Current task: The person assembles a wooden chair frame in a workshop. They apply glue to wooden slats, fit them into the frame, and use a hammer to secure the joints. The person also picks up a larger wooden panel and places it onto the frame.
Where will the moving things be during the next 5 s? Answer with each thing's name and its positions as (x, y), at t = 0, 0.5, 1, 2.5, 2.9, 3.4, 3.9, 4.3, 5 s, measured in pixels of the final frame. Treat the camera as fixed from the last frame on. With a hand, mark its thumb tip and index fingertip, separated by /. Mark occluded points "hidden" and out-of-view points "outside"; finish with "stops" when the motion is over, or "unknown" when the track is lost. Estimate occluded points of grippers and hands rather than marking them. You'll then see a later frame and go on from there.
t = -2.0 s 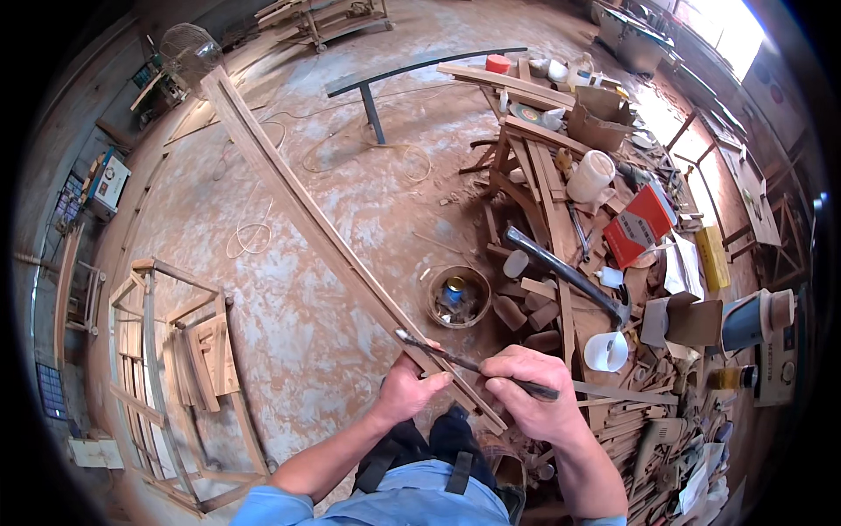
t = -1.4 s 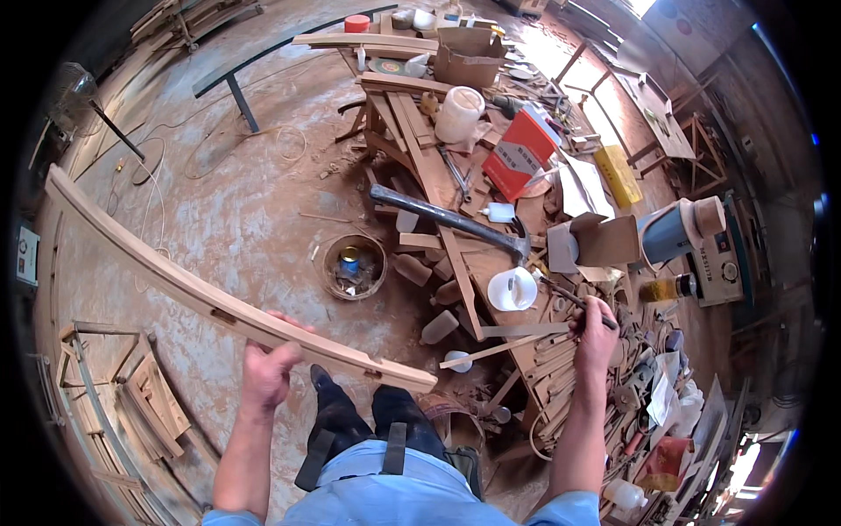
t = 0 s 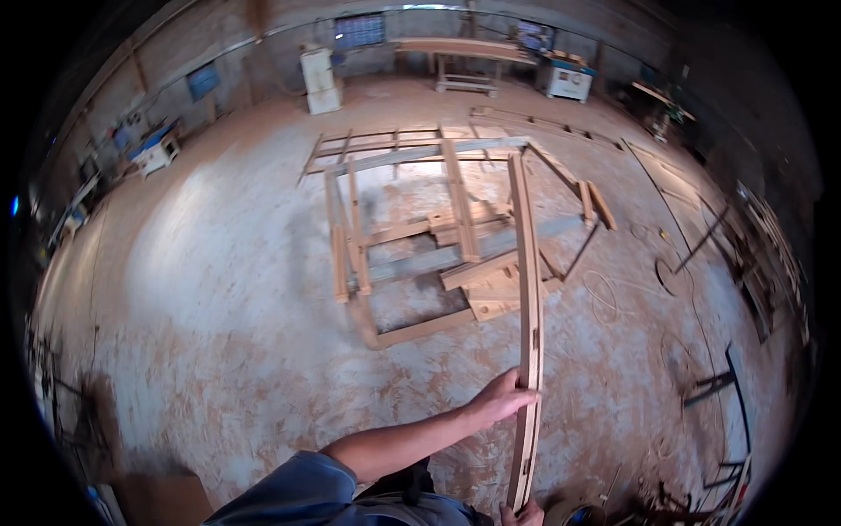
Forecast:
long grooved wooden rail with mortises: (530, 329) (418, 219) (397, 197) (405, 214) (405, 214) hidden hidden hidden hidden
short wooden slat with tenons: (340, 263) (340, 263) (340, 263) (396, 287) (547, 406) (606, 507) outside outside outside
left hand: (538, 395)/(535, 385) (353, 333)/(349, 318) (339, 305)/(329, 299) (399, 281)/(400, 282) (529, 440)/(539, 419) (584, 512)/(607, 504) outside outside outside
right hand: (502, 505)/(514, 506) (445, 330)/(457, 338) (418, 275)/(434, 280) (437, 464)/(441, 465) outside outside unknown

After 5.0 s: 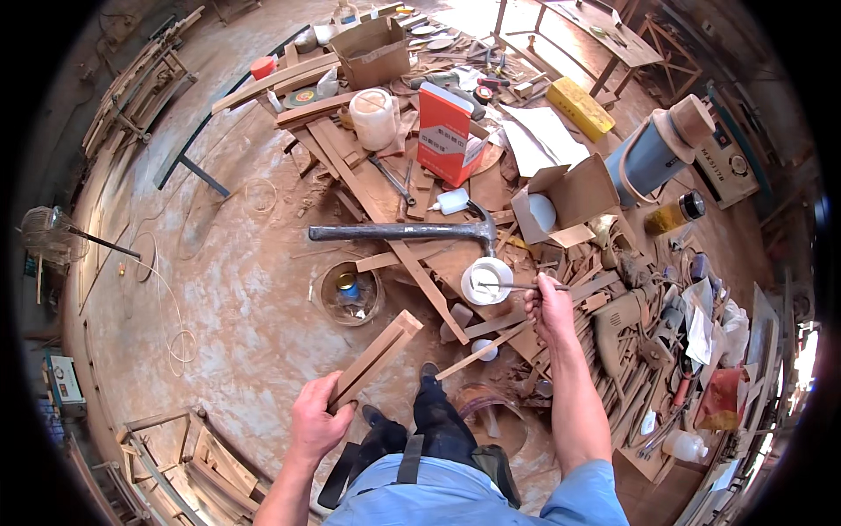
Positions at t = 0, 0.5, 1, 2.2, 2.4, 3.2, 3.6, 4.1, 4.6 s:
short wooden slat with tenons: (368, 366) (373, 355) (361, 362) (349, 403) (348, 405) (340, 407) (336, 406) (270, 386) (258, 385)
dark-handled glue brush: (523, 287) (507, 323) (480, 332) (459, 344) (454, 343) (454, 349) (453, 342) (534, 302) (514, 287)
left hand: (350, 405)/(341, 376) (347, 395)/(341, 364) (338, 400)/(331, 371) (338, 424)/(345, 403) (337, 422)/(349, 408) (317, 418)/(344, 426) (315, 419)/(338, 424) (270, 410)/(275, 388) (242, 389)/(253, 372)
right hand: (542, 274)/(534, 284) (542, 314)/(532, 320) (508, 325)/(500, 331) (488, 344)/(480, 342) (487, 342)/(478, 340) (482, 348)/(474, 347) (485, 338)/(476, 339) (549, 299)/(541, 301) (516, 288)/(515, 284)

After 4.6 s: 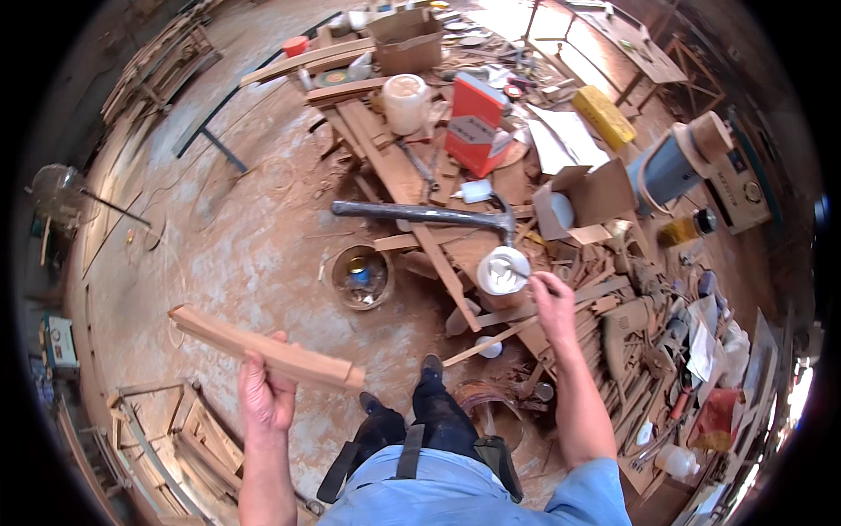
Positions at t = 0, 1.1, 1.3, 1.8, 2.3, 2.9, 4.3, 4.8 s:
short wooden slat with tenons: (267, 350) (271, 335) (266, 327) (271, 325) (269, 330) (281, 332) (288, 329) (289, 335)
dark-handled glue brush: (532, 279) (439, 312) (432, 318) (418, 309) (411, 306) (402, 308) (419, 322) (461, 321)
left hand: (250, 351)/(263, 336) (283, 343)/(270, 316) (279, 332)/(267, 310) (264, 316)/(274, 316) (266, 320)/(281, 320) (268, 325)/(280, 322) (270, 322)/(284, 319) (270, 329)/(284, 324)
right hand: (533, 281)/(533, 278) (480, 321)/(471, 327) (475, 327)/(467, 333) (469, 337)/(459, 332) (449, 339)/(444, 330) (425, 341)/(417, 332) (461, 345)/(438, 341) (494, 332)/(476, 332)

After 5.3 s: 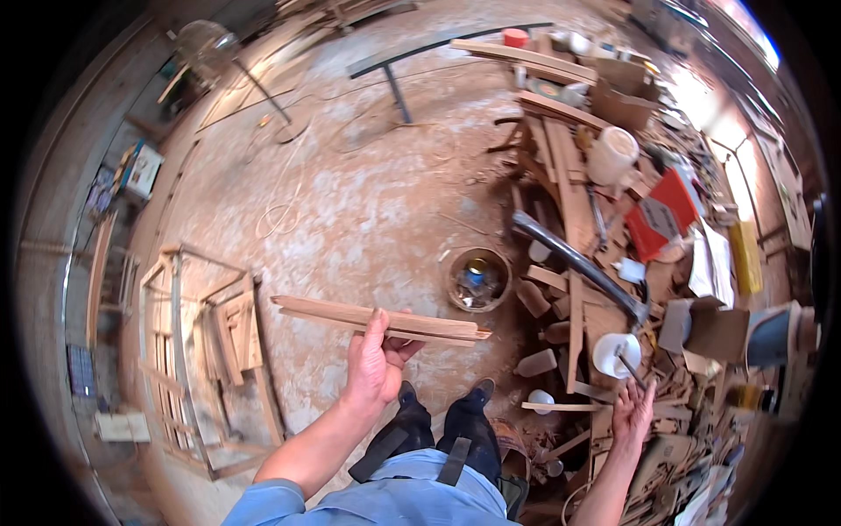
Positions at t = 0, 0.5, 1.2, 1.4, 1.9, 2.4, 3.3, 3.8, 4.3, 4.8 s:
short wooden slat with tenons: (381, 322) (309, 361) (221, 449) (212, 453) (189, 449) (176, 463) (175, 491) stops
dark-handled glue brush: (633, 373) (610, 399) hidden hidden hidden hidden hidden hidden hidden hidden
left hand: (376, 313)/(389, 314) (286, 357)/(302, 359) (216, 450)/(218, 445) (209, 457)/(210, 451) (190, 454)/(191, 444) (184, 461)/(178, 466) (177, 482)/(174, 484) stops
right hand: (653, 382)/(638, 382) (461, 403)/(461, 391) (227, 458)/(220, 437) (216, 463)/(211, 447) (191, 456)/(179, 448) (176, 467)/(164, 461) (243, 360)/(249, 359) (227, 358)/(233, 357) (225, 361)/(231, 360) (239, 395)/(245, 394)

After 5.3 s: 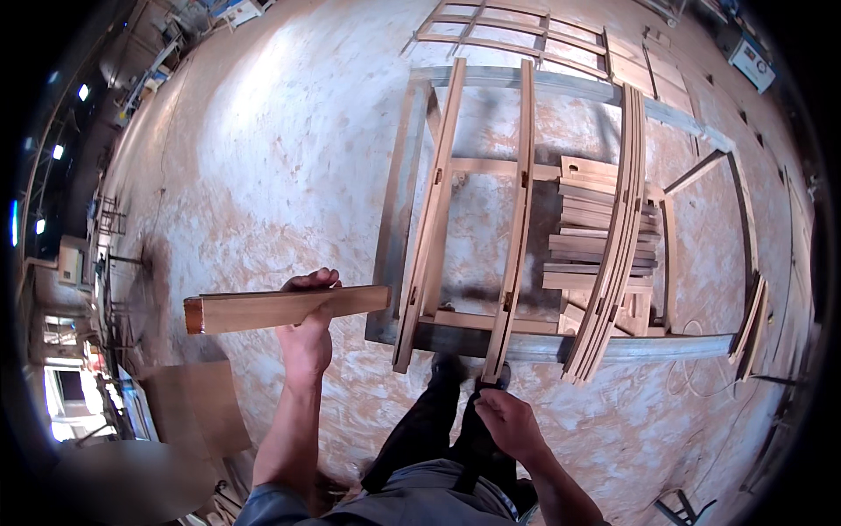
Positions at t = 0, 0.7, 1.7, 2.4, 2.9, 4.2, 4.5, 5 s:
long grooved wooden rail with mortises: (432, 214) (432, 214) (461, 217) (459, 217) (459, 216) (450, 214) (434, 213) (434, 213)
short wooden slat with tenons: (286, 308) (432, 330) (506, 325) (503, 324) (503, 322) (412, 352) (426, 331) (366, 306)
left hand: (328, 307)/(310, 278) (455, 349)/(461, 327) (425, 368)/(416, 360) (425, 368)/(417, 358) (425, 369)/(417, 357) (411, 367)/(408, 354) (400, 376)/(407, 352) (346, 316)/(364, 293)
right hand: (481, 409)/(484, 397) (511, 327)/(484, 310) (556, 338)/(552, 308) (549, 334)/(547, 308) (547, 330)/(548, 305) (384, 387)/(408, 338) (408, 366)/(449, 317) (431, 306)/(402, 294)

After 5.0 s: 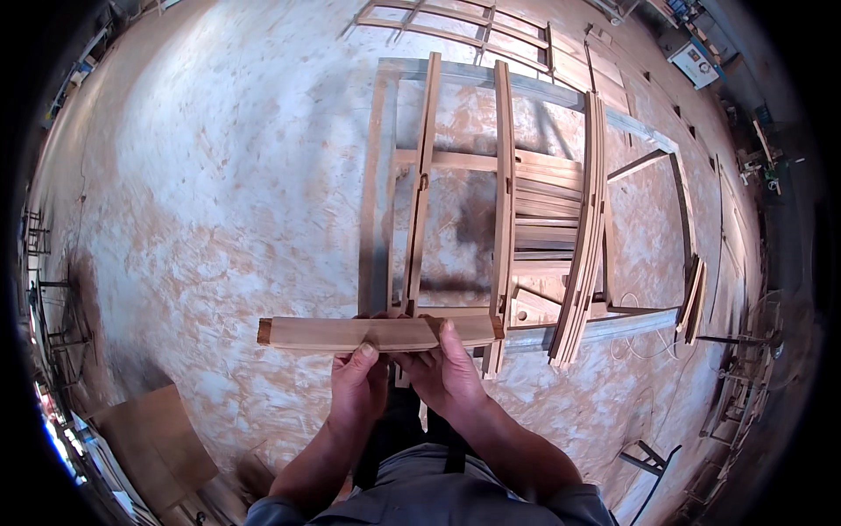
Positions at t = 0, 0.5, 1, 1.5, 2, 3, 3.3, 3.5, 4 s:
short wooden slat with tenons: (381, 333) (321, 300) (312, 289) (307, 283) (324, 301) (354, 317) (377, 316) (376, 322) (382, 333)
left hand: (366, 350)/(373, 318) (302, 294)/(305, 294) (276, 273)/(295, 278) (286, 277)/(294, 266) (345, 309)/(335, 280) (389, 330)/(381, 299) (410, 337)/(401, 300) (408, 335)/(397, 296) (406, 345)/(400, 306)
right hand: (452, 323)/(412, 313) (443, 378)/(433, 371) (452, 390)/(443, 387) (458, 393)/(451, 390) (462, 392)/(455, 389) (396, 369)/(411, 348) (395, 370)/(408, 349) stops

